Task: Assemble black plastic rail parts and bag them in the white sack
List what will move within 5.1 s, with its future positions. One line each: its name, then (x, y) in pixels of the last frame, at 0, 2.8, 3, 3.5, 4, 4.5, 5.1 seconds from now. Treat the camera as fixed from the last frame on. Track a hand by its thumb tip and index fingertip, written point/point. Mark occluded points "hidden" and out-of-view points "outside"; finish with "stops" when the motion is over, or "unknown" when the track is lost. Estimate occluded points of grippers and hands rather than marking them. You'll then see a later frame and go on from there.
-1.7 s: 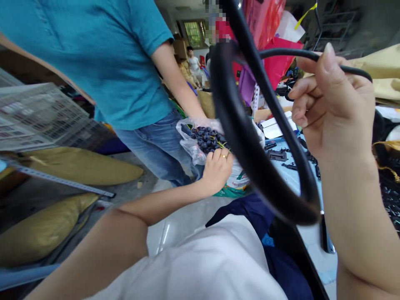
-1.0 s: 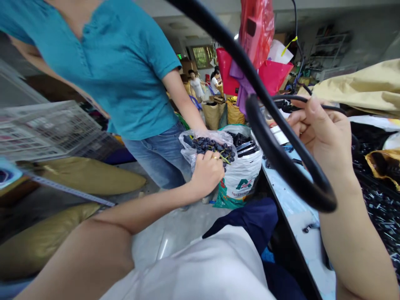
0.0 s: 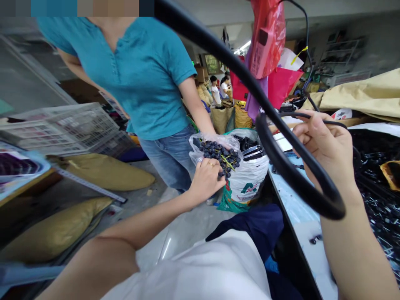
black hinged rail with short link: hidden (343, 272) (346, 276) (330, 285) (333, 284) (354, 286) (317, 265)
left hand: (219, 175)/(220, 173) (291, 202)/(296, 190) (333, 243)/(344, 225) (321, 272)/(333, 291) (318, 263)/(336, 285) (355, 294)/(381, 287) (325, 284)/(332, 290)
right hand: (310, 111)/(296, 115) outside outside unknown

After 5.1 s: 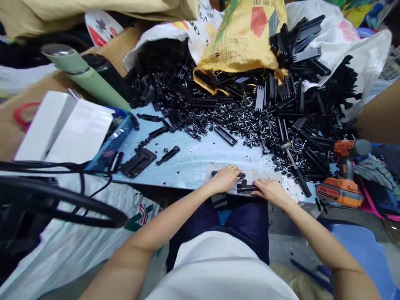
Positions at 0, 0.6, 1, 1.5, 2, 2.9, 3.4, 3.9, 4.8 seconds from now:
black hinged rail with short link: (228, 174) (224, 177) (223, 178) (222, 178) (232, 174) (229, 174) (230, 175) (232, 174) (237, 176)
long black forked arm: (250, 188) (255, 186) (254, 188) (253, 183) (254, 179) (254, 179) (254, 179) (258, 177) (255, 183)
left hand: (237, 177)/(240, 173) (242, 194)/(242, 174) (241, 195)/(242, 176) (244, 187)/(240, 176) (245, 145)/(248, 146) (217, 169)/(212, 169) (217, 169)/(211, 167) (223, 182)/(219, 186) (232, 187)/(234, 176)
right hand: (252, 191)/(256, 187) (249, 191)/(254, 188) (248, 193)/(253, 189) (248, 185)/(252, 181) (251, 160)/(252, 158) (246, 170)/(247, 169) (238, 176)/(237, 174) (218, 179)/(211, 170) (246, 188)/(255, 177)

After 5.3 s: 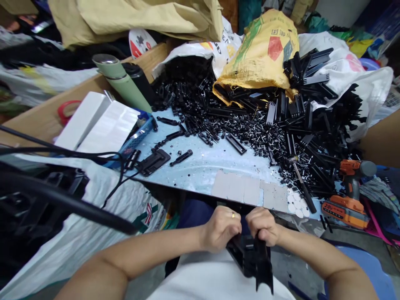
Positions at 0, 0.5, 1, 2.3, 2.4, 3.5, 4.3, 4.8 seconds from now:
black hinged rail with short link: (241, 250) (247, 199) (229, 152) stops
long black forked arm: (262, 254) (250, 200) (230, 152) stops
black slotted channel rail: hidden hidden hidden (249, 186) (244, 185) (232, 177) (232, 184) (232, 184)
short black link: hidden hidden hidden (214, 170) (219, 175) (229, 178) (225, 191) (227, 185)
left hand: (234, 225)/(236, 233) (234, 209)/(241, 183) (238, 156)/(236, 145) (217, 173)/(219, 167) (221, 177)/(224, 171) (224, 178)/(229, 169) (222, 182)/(211, 173) (226, 183)/(224, 170)
right hand: (265, 229)/(259, 234) (248, 173)/(241, 166) (269, 179)/(268, 178) (251, 191)/(250, 180) (244, 190)/(241, 180) (229, 182)/(228, 166) (317, 133)/(325, 128) unknown

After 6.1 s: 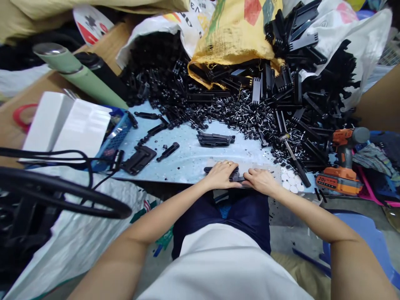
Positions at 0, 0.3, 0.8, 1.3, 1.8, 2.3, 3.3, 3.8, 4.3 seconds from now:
black slotted channel rail: (221, 172) (219, 173) (231, 171) (231, 171) (229, 171) (229, 171) (233, 228) (218, 164) (222, 142)
short black link: hidden hidden (223, 179) (223, 179) (222, 178) (221, 178) (227, 223) (215, 164) hidden
long black forked arm: (251, 182) (248, 177) (255, 177) (255, 177) (254, 176) (253, 176) (254, 233) (223, 163) (223, 140)
black slotted channel rail: (256, 90) (256, 90) (256, 90) (256, 90) (256, 90) (256, 90) (256, 90) (256, 90) (246, 108)
left hand: (238, 182)/(237, 168) (238, 182)/(234, 171) (244, 136)/(247, 136) (206, 163)/(212, 163) (203, 166)/(211, 167) (205, 165)/(212, 166) (220, 212)/(228, 210) (230, 169)/(229, 153) (175, 133)/(173, 130)
right hand: (242, 183)/(246, 179) (241, 179)/(243, 176) (254, 160)/(255, 160) (251, 148)/(248, 145) (249, 169)/(246, 170) (247, 172)/(245, 173) (259, 227)/(255, 214) (240, 108)/(246, 102) (246, 120)/(250, 113)

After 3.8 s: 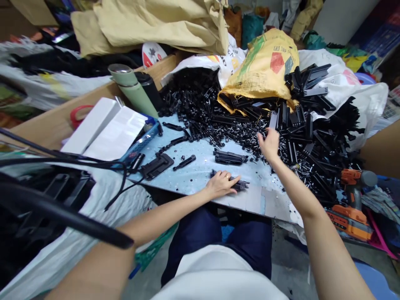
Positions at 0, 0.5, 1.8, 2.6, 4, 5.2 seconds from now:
black slotted channel rail: (230, 183) (236, 163) stops
long black forked arm: (234, 183) (237, 161) stops
black slotted channel rail: (273, 120) (263, 137) (248, 189) (241, 184) (243, 192) (231, 190)
left hand: (240, 190)/(241, 174) (195, 148)/(194, 144) (237, 184)/(240, 177) (235, 184)/(235, 175) (242, 197)/(244, 192) (242, 193)/(247, 187)
right hand: (258, 136)/(263, 131) (262, 147)/(265, 141) (248, 181)/(244, 172) (240, 190)/(240, 175) (254, 200)/(256, 198) (260, 210)/(264, 205)

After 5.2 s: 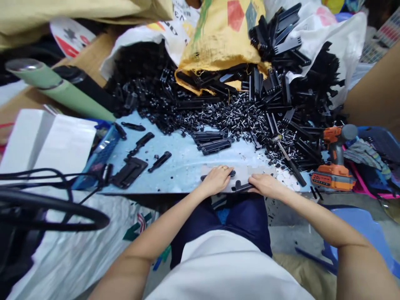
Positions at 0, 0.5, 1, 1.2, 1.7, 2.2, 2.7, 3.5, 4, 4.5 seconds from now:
black slotted channel rail: (217, 175) (216, 177) (216, 179) (227, 178) (231, 175) stops
long black forked arm: (249, 186) (247, 183) (246, 181) (252, 181) (257, 182) (257, 182) (257, 182) (257, 182) (256, 181) (259, 181)
left hand: (228, 176)/(233, 169) (234, 190)/(231, 172) (237, 189)/(230, 179) (246, 166)/(245, 160) (245, 140)/(245, 141) (220, 147)/(228, 141) (200, 174)/(202, 169) (218, 166)/(217, 165) (220, 168)/(218, 166) (223, 182)/(221, 185)
right hand: (248, 187)/(253, 182) (242, 187)/(245, 183) (242, 184)/(245, 180) (249, 185)/(252, 179) (271, 132)/(270, 128) (261, 127)/(259, 126) (261, 144)/(259, 141) (249, 175)/(246, 175) (241, 178)/(237, 175) (217, 178)/(213, 171)

